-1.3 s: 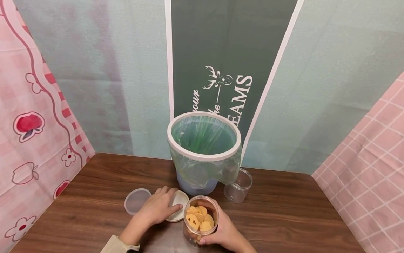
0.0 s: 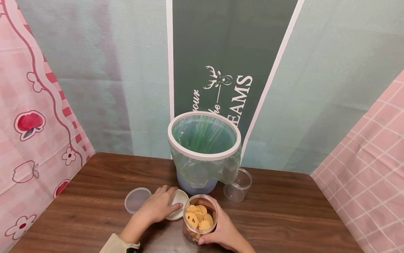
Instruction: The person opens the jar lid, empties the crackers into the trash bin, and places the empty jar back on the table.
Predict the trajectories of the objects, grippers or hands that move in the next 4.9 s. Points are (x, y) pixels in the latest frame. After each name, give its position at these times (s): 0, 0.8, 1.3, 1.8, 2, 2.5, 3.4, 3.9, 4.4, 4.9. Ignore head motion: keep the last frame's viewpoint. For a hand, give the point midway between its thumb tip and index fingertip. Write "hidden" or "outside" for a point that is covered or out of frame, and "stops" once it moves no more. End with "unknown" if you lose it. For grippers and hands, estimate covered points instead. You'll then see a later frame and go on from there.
clear plastic cracker jar: (199, 219) (199, 219) (200, 220) (200, 220) (199, 219) (199, 219) (199, 220) (203, 222) (215, 219) (224, 211)
pile of round yellow crackers: (199, 219) (198, 219) (198, 219) (198, 219) (198, 218) (198, 218) (199, 219) (203, 221) (214, 218) (223, 211)
left hand: (183, 200) (182, 197) (175, 178) (167, 146) (168, 142) (168, 133) (178, 140) stops
right hand: (204, 219) (204, 220) (204, 220) (203, 221) (204, 220) (203, 220) (204, 221) (207, 224) (219, 220) (227, 215)

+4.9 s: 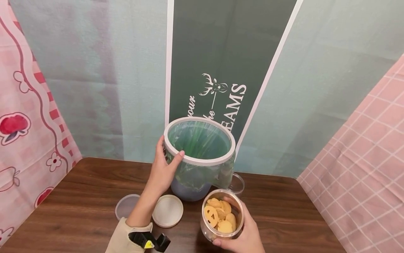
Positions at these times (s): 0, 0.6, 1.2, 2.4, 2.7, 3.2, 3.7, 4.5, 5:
clear plastic cracker jar: (222, 216) (241, 197) (256, 175) (248, 133) (242, 131) (240, 130) (238, 129) stops
pile of round yellow crackers: (220, 216) (238, 198) (252, 176) (247, 137) (242, 134) (240, 134) (231, 135) (229, 135) (226, 137)
right hand: (224, 219) (247, 201) (259, 176) (250, 134) (246, 132) (242, 131) (238, 130) (235, 131) (235, 130)

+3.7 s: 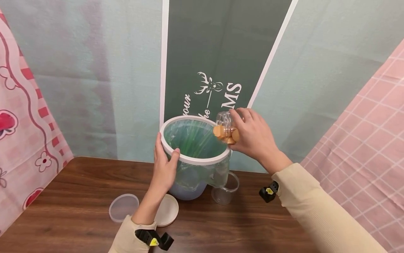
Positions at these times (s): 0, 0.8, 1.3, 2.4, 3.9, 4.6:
clear plastic cracker jar: (234, 128) (231, 128) (230, 127) (243, 128) (273, 180) (268, 184)
right hand: (234, 129) (230, 130) (230, 129) (250, 130) (279, 179) (274, 185)

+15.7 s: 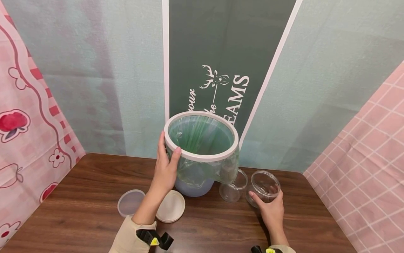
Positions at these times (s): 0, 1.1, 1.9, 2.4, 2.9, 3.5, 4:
right hand: (269, 190) (271, 194) (271, 205) (269, 216) unknown

